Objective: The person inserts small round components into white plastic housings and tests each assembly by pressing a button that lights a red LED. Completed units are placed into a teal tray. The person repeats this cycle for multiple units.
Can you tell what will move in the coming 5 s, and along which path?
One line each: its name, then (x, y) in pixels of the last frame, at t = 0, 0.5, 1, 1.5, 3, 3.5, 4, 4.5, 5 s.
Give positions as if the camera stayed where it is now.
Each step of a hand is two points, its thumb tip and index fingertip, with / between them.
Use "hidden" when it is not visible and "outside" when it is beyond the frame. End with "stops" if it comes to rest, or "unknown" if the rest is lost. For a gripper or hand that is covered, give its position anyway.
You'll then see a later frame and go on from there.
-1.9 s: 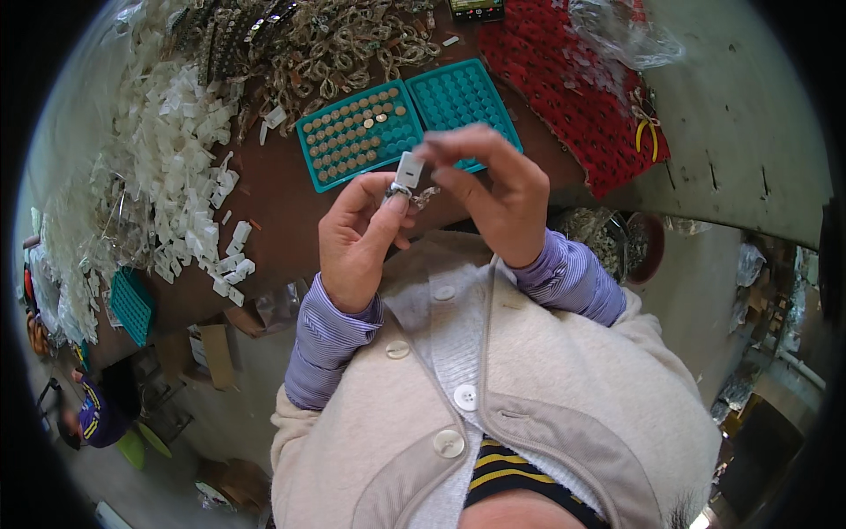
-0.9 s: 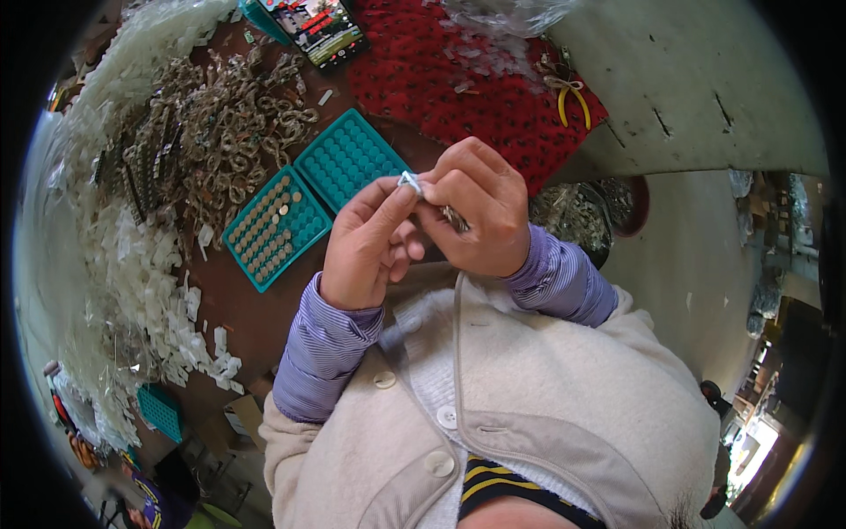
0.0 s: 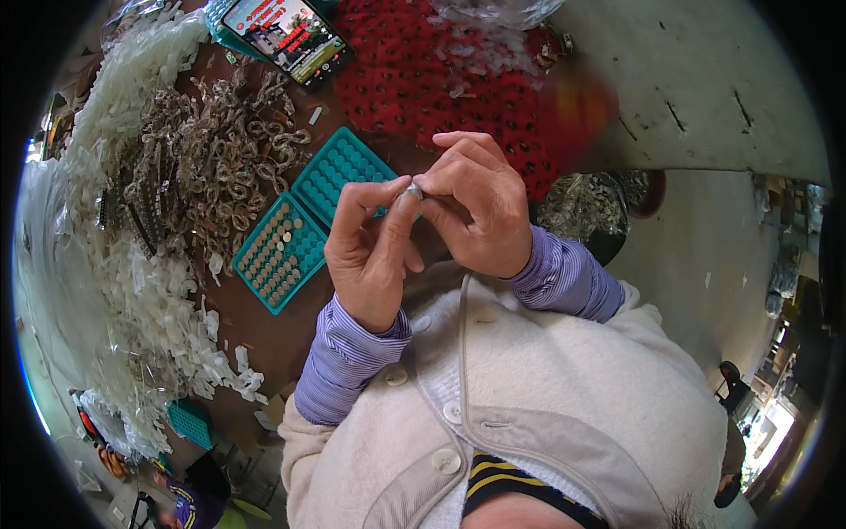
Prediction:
white plastic housing with coiled LED wire: (414, 192) (396, 202) (402, 188) (369, 195) (496, 177) (414, 219) (406, 248) (399, 222) (305, 288)
left hand: (405, 200)/(402, 179) (388, 201)/(390, 189) (385, 193)/(405, 185) (354, 207)/(368, 175) (491, 188)/(487, 159) (379, 214)/(413, 198) (383, 238)/(411, 218) (381, 218)/(393, 202) (282, 253)/(311, 277)
right hand: (417, 201)/(426, 191) (402, 204)/(407, 193) (412, 189)/(418, 185) (443, 54)/(453, 50) (513, 153)/(521, 148) (427, 227)/(440, 222) (424, 254)/(434, 252) (491, 170)/(500, 168) (349, 126)/(350, 117)

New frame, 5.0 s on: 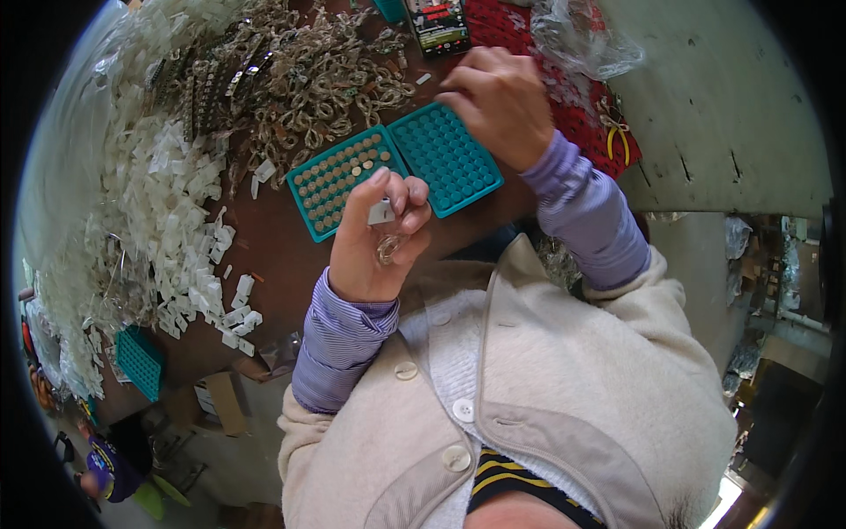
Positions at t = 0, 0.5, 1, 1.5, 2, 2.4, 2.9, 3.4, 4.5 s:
white plastic housing with coiled LED wire: (382, 212) (413, 172) (336, 245) (316, 247) (298, 248) (316, 285) (307, 291) (338, 288) (347, 291)
white hinged plastic housing: hidden hidden hidden hidden (324, 218) (333, 239) (333, 256) (368, 258) (368, 247)
coiled LED wire with metal contacts: hidden (434, 149) (401, 212) (425, 195) (362, 245) (371, 250) (364, 275) hidden (434, 242)
left hand: (373, 169)/(394, 201) (431, 163)/(433, 129) (376, 219)/(367, 197) (316, 185)/(300, 163) (329, 226)/(317, 201) (350, 254)/(327, 239) (356, 276)/(328, 265) (385, 284)/(358, 263) (385, 258)/(363, 242)
right hand: (453, 99)/(454, 92) (454, 154)/(447, 130) (420, 225)/(430, 206) (433, 195)/(438, 188) (386, 240)/(389, 230) (371, 240)/(375, 234) (370, 271)/(369, 268) (404, 277)/(397, 273) (411, 254)/(424, 250)

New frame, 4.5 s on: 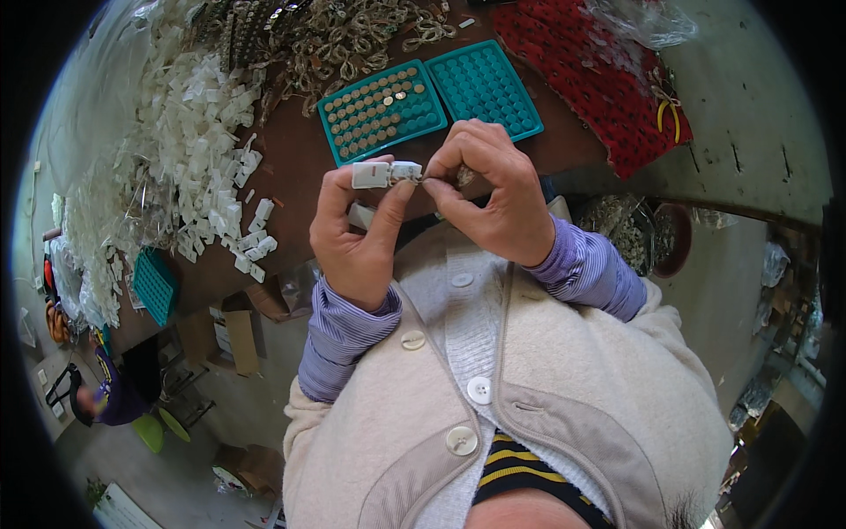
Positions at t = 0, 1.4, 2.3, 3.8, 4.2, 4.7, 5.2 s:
white hinged plastic housing: (389, 173) (342, 150) (381, 145) (400, 164) (438, 156) (329, 159) (436, 179)
coiled LED wire with metal contacts: (460, 176) (386, 173) (409, 193) (422, 196) (449, 197) (356, 171) (458, 199)
left hand: (405, 186)/(384, 167) (328, 166)/(343, 145) (382, 171)/(384, 149) (391, 181)/(400, 157) (440, 161)/(444, 158) (319, 172)/(327, 144) (422, 184)/(437, 159)
right hand: (434, 186)/(447, 181) (399, 122)/(391, 118) (408, 153)/(399, 139) (415, 152)/(418, 140) (450, 168)/(464, 166) (440, 230)/(420, 181) (460, 187)/(473, 176)

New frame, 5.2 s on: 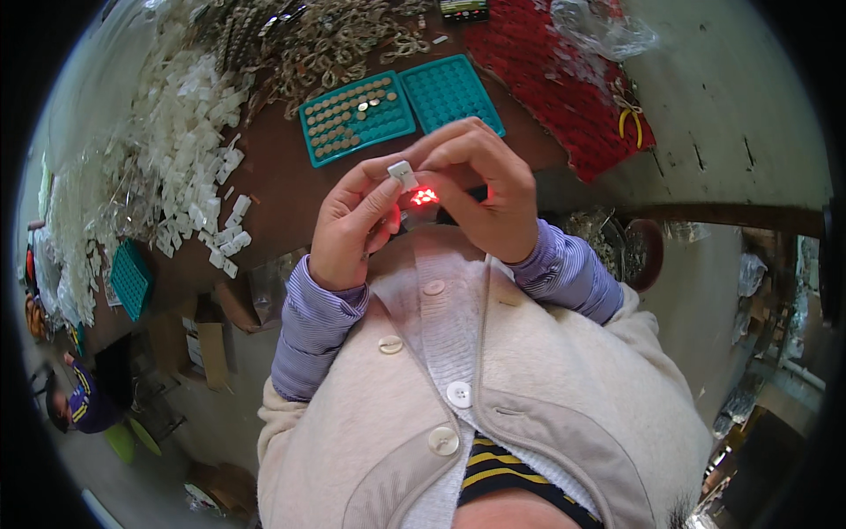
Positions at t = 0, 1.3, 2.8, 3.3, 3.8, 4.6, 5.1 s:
white hinged plastic housing: (402, 176) (376, 116) (262, 173) (229, 168) (291, 180) (335, 190) (312, 205)
coiled LED wire with metal contacts: (423, 197) (385, 143) hidden hidden hidden hidden hidden
white hinged plastic housing: hidden hidden hidden (261, 127) (315, 152) (358, 164) (332, 167)
coiled LED wire with metal contacts: hidden hidden (342, 149) (354, 154) (356, 161) (393, 171) (364, 195)
left hand: (390, 181)/(405, 161) (357, 80)/(384, 95) (300, 161)/(287, 139) (249, 149)/(250, 135) (322, 169)/(313, 158) (370, 173)/(366, 162) (334, 182)/(339, 173)
right hand: (423, 181)/(436, 169) (412, 40)/(431, 40) (359, 149)/(356, 139) (372, 153)/(368, 145) (354, 158)/(360, 157) (402, 168)/(410, 161) (365, 172)/(364, 163)

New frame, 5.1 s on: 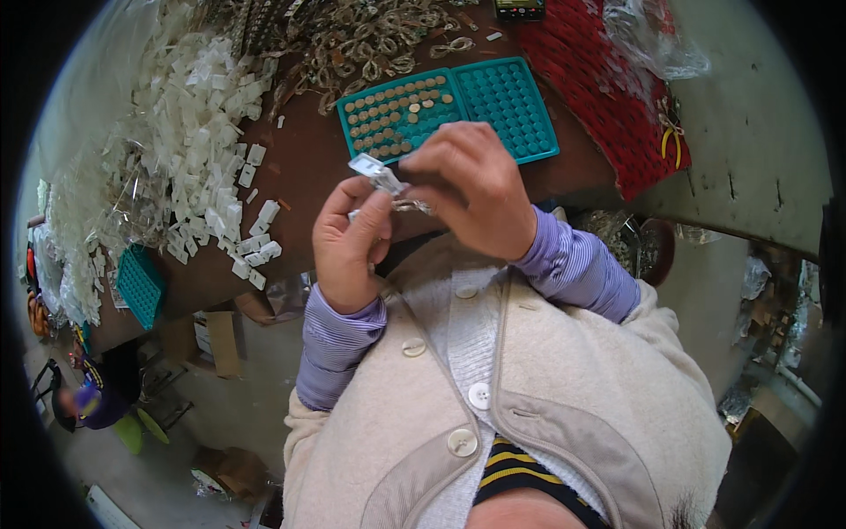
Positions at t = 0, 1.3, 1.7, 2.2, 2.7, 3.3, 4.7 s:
white hinged plastic housing: (354, 216) (380, 212) (335, 198) (373, 204) (367, 212) hidden (490, 173)
white hinged plastic housing: (377, 173) (409, 165) (365, 153) (401, 152) (402, 165) (417, 167) (519, 135)
coiled LED wire with metal contacts: (412, 206) (433, 227) (395, 203) (426, 203) (413, 213) (425, 194) (477, 205)
left hand: (381, 191)/(384, 180) (419, 207)/(411, 177) (357, 173)/(375, 161) (410, 189)/(402, 159) (401, 191)/(402, 172) (402, 176)/(414, 164) (505, 132)/(519, 120)
right hand: (419, 185)/(420, 176) (420, 184)/(429, 171) (410, 145)/(405, 127) (424, 171)/(429, 154) (423, 161)/(420, 126) (435, 189)/(448, 172) (569, 140)/(579, 135)

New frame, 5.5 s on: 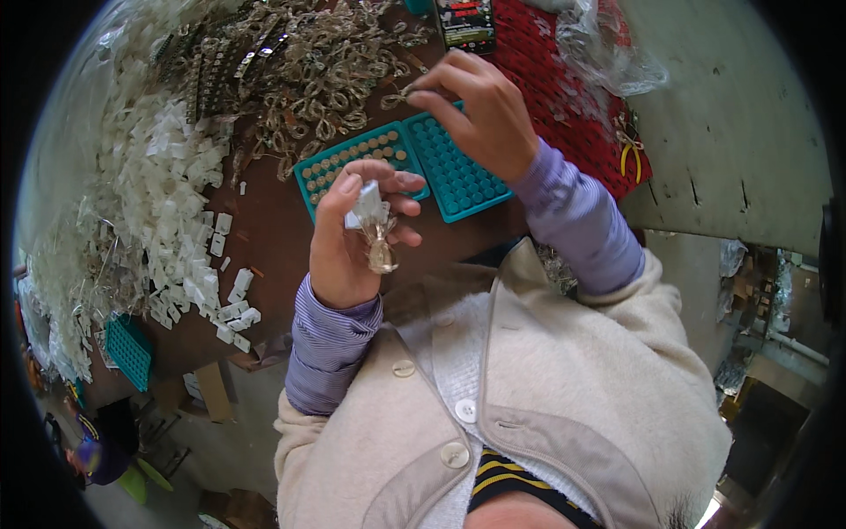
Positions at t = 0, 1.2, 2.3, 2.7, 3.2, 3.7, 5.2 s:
white hinged plastic housing: (369, 201) (306, 218) (254, 308) (283, 299) (346, 279) (314, 277) (306, 279)
coiled LED wire with metal contacts: (381, 251) (347, 280) hidden hidden (391, 319) (355, 318) (336, 321)
white hinged plastic housing: hidden hidden (216, 268) (296, 226) (397, 221) (347, 220) (305, 212)
coiled LED wire with metal contacts: hidden (427, 150) (358, 256) (346, 260) (429, 256) (367, 243) (351, 249)
coiled LED wire with metal contacts: (398, 98) (365, 150) (254, 247) stops
left hand: (345, 175)/(385, 178) (359, 189)/(323, 130) (227, 254)/(211, 244) (266, 241)/(268, 236) (386, 242)/(366, 206) (357, 246)/(336, 224) (305, 234)/(313, 217)
right hand: (420, 106)/(426, 97) (423, 121)/(416, 126) (377, 256)/(380, 256) (375, 261)/(377, 258) (416, 227)/(416, 231) (377, 247)/(379, 250) (377, 181)/(370, 174)

